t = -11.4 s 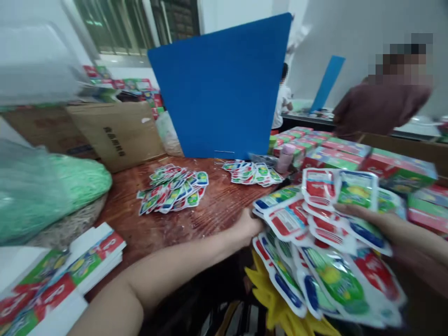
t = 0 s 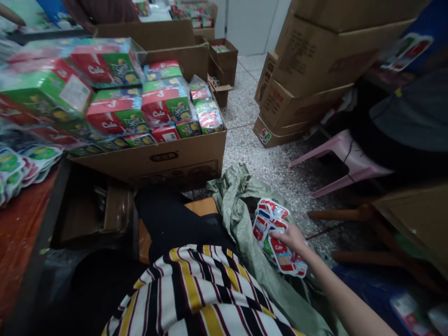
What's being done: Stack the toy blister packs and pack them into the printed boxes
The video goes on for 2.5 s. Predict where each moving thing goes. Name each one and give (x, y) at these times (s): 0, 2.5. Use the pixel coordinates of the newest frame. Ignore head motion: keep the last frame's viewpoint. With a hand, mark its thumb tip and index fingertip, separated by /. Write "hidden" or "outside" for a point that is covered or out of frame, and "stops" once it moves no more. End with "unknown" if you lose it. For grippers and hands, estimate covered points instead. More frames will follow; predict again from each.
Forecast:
right hand: (271, 231)/(274, 227) (229, 228)/(229, 227)

